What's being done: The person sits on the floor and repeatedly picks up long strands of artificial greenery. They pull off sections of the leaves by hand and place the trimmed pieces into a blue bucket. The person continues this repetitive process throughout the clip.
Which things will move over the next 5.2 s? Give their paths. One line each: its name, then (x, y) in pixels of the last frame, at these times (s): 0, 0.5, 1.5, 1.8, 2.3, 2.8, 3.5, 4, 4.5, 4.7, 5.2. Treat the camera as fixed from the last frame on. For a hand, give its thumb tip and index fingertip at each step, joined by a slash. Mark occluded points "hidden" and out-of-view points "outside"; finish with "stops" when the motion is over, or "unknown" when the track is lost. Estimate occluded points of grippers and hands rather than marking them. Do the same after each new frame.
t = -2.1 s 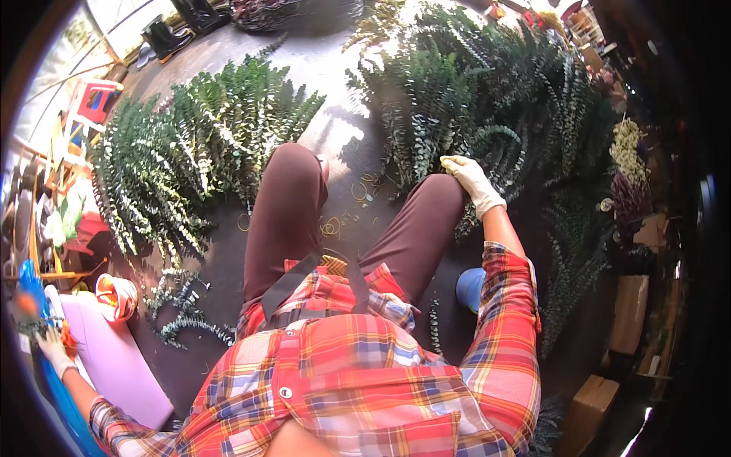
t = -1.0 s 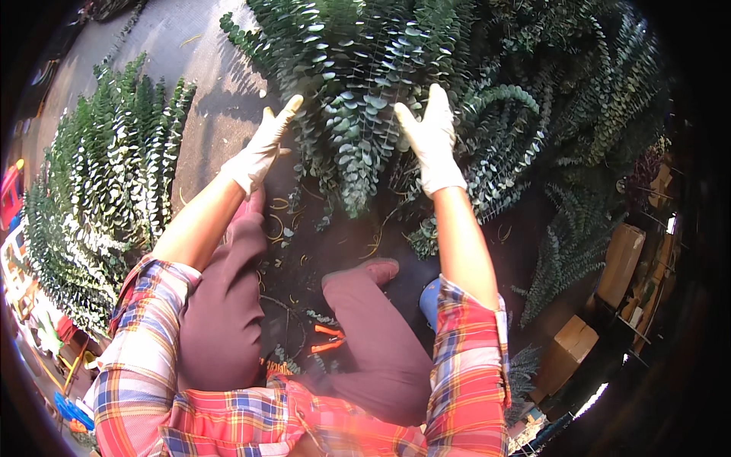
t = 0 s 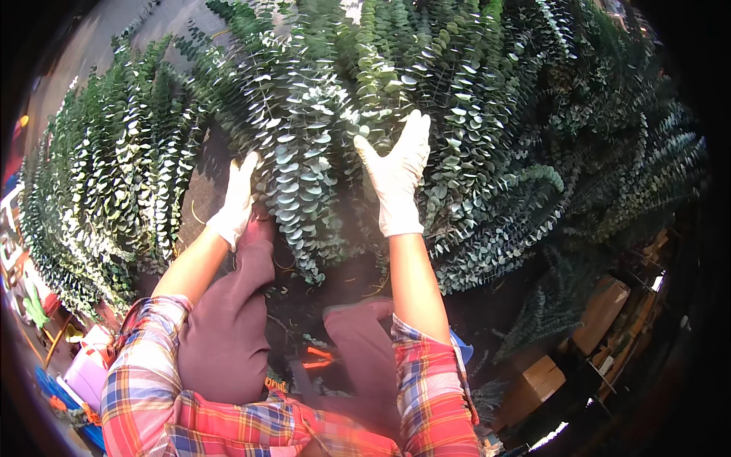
bunch of long eucalyptus stems: hidden (253, 143) (291, 123) (289, 123) (297, 119) (302, 132) (276, 133) (273, 122) (282, 125) (273, 140) (267, 152)
large bundle of eucalyptus branches: (297, 137) (303, 136) (370, 116) hidden hidden hidden hidden hidden hidden hidden hidden
left hand: (251, 154)/(251, 153) (266, 175)/(257, 167) (322, 134)/(332, 137) (307, 136)/(321, 138) (301, 142)/(309, 141) (323, 147)/(338, 148) (302, 141)/(313, 134) (316, 142)/(317, 137) (314, 173)/(310, 160) (291, 165)/(300, 166) (279, 169)/(293, 165)
right hand: (360, 141)/(416, 114) (349, 147)/(393, 117) (423, 106)/(438, 94) (377, 81)/(399, 78) (328, 109)/(335, 101) (367, 145)/(400, 132) (464, 152)/(472, 140) (453, 142)/(459, 135) (296, 196)/(300, 191) (315, 190)/(324, 172) (357, 163)/(365, 144)

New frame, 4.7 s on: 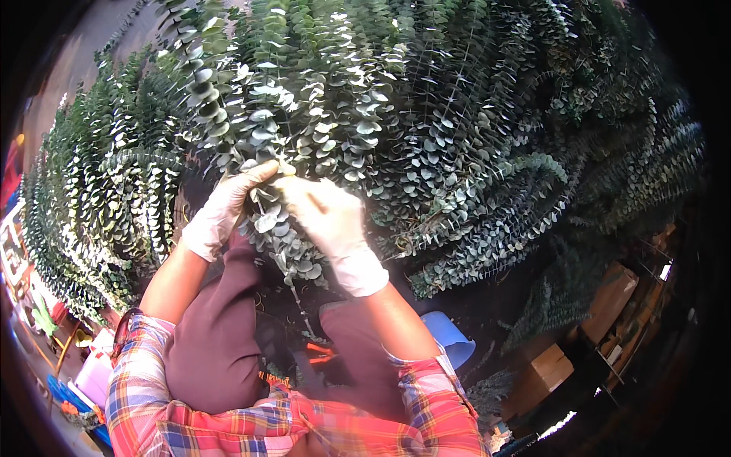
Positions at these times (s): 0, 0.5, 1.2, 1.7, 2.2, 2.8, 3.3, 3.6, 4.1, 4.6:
bunch of long eucalyptus stems: (249, 143) (245, 155) (228, 139) (238, 135) (238, 138) (236, 137) (248, 137) (248, 124) (270, 145) (268, 138)
thick bunch of blue-green eucalyptus: hidden hidden hidden hidden hidden hidden hidden (437, 153) (437, 153) (460, 146)
left hand: (271, 166)/(281, 167) (258, 172)/(274, 166) (247, 187)/(260, 177) (252, 148)/(277, 134) (241, 146)/(254, 140) (238, 151)/(250, 144) (249, 172)/(255, 164) (250, 162)/(259, 150) (257, 151)/(273, 148) (253, 150)/(272, 145)
right hand: (294, 192)/(303, 173) (339, 161)/(348, 139) (263, 159)/(263, 121) (333, 159)/(362, 128) (371, 128)/(385, 110) (344, 136)/(346, 122) (277, 169)/(288, 140) (269, 165)/(279, 130) (356, 165)/(407, 132) (402, 174)/(432, 144)

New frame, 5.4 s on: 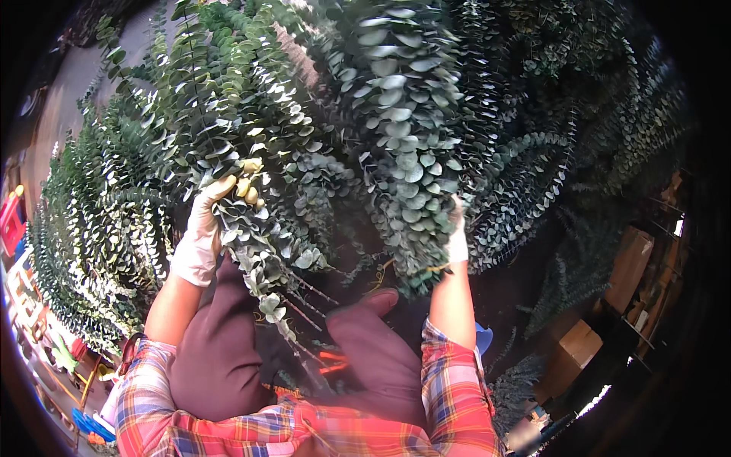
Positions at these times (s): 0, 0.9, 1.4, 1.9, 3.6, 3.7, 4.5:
bunch of long eucalyptus stems: (223, 166) (223, 160) (229, 177) (207, 175) (238, 155) (240, 151) (184, 169)
left hand: (231, 175)/(256, 165) (250, 192)/(259, 183) (252, 204)/(264, 195) (212, 195)/(239, 173) (261, 187)/(274, 178) (257, 190)/(269, 180) (195, 194)/(224, 164)
right hand: (425, 180)/(412, 164) (328, 167)/(338, 145) (399, 158)/(377, 147) (292, 176)/(297, 145) (310, 168)/(307, 160) (298, 173)/(298, 160) (398, 147)/(419, 125)

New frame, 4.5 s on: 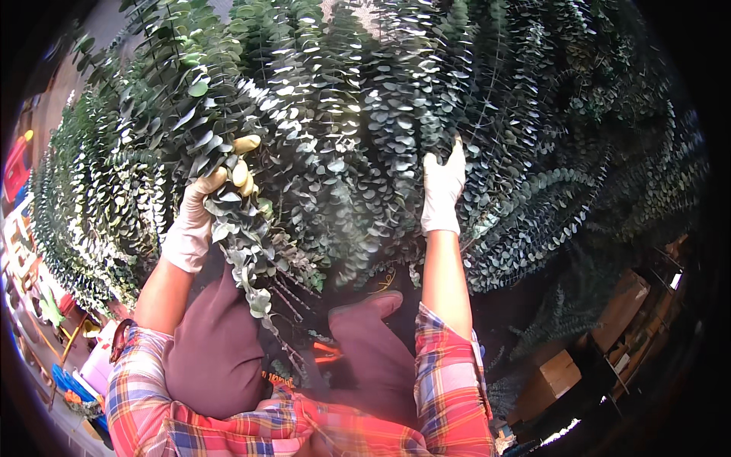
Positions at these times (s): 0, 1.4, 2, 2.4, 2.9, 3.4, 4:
bunch of long eucalyptus stems: (211, 143) (269, 137) (348, 165) (173, 139) (169, 170) (150, 137) outside
left hand: (222, 172)/(254, 143) (291, 155)/(304, 135) (349, 233)/(357, 206) (191, 166)/(223, 138) (173, 189)/(189, 165) (188, 192)/(215, 160) unknown
right hand: (430, 154)/(455, 136) (368, 159)/(375, 144) (369, 195)/(385, 169) (438, 215)/(482, 196) (335, 144)/(353, 137) (456, 243)/(462, 230) outside

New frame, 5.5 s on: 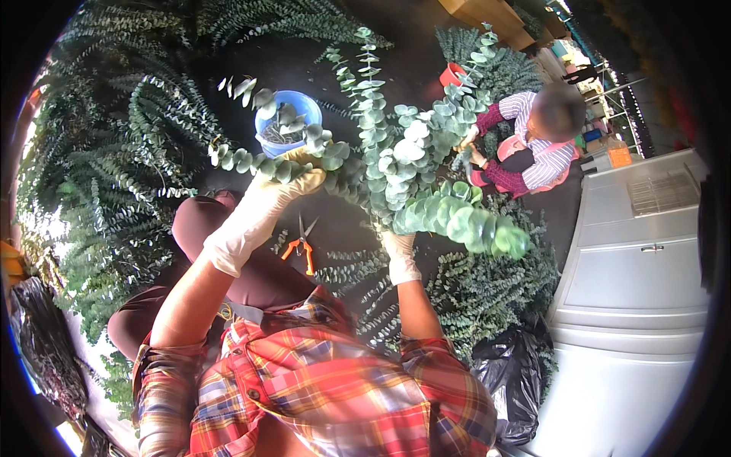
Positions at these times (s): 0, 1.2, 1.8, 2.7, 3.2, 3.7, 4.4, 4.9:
bunch of long eucalyptus stems: (400, 177) (406, 171) (333, 225) (544, 291) (483, 289) (515, 269) hidden hidden
left hand: (321, 175)/(323, 154) (320, 194)/(325, 171) (515, 397)/(559, 379) (206, 139)/(220, 116) (107, 188)/(110, 169) (97, 215)/(97, 197) (146, 322)/(159, 325) (121, 292)/(126, 287)
right hand: (377, 215)/(389, 201) (417, 219)/(417, 214) (352, 277)/(360, 271) (519, 306)/(532, 323) (450, 310)/(456, 311) (522, 279)/(526, 286) (248, 181)/(244, 171) (111, 269)/(94, 254)

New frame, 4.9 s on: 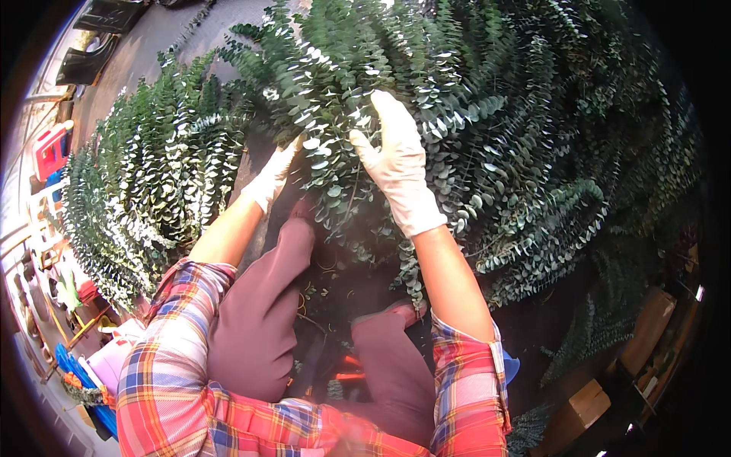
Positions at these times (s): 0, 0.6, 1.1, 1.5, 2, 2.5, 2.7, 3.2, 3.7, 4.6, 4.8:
large bundle of eucalyptus branches: (343, 114) (441, 127) (410, 115) stops
small bunch of eucalyptus stems: hidden (428, 154) (334, 168) (338, 180) (342, 172) (385, 141) (335, 162) (337, 148) (372, 148) (327, 160) (318, 148)
eucalyptus sprig: hidden hidden hidden hidden (300, 162) (279, 171) (294, 163) (298, 158) (291, 167) hidden hidden
left hand: (310, 135)/(319, 134) (427, 155)/(429, 141) (319, 186)/(328, 180) (309, 176)/(325, 172) (273, 158)/(306, 163) (299, 177)/(310, 175) (308, 178)/(312, 170) (321, 173)/(316, 170) (251, 122)/(261, 118) (217, 196)/(211, 182) (319, 205)/(303, 205)
right hand: (351, 137)/(381, 95) (459, 178)/(485, 157) (477, 178)/(500, 158) (367, 182)/(388, 163) (350, 201)/(352, 196) (385, 186)/(384, 191) (361, 198)/(369, 194) (344, 215)/(350, 196) (375, 207)/(379, 197) (336, 227)/(349, 202) (324, 235)/(337, 203)

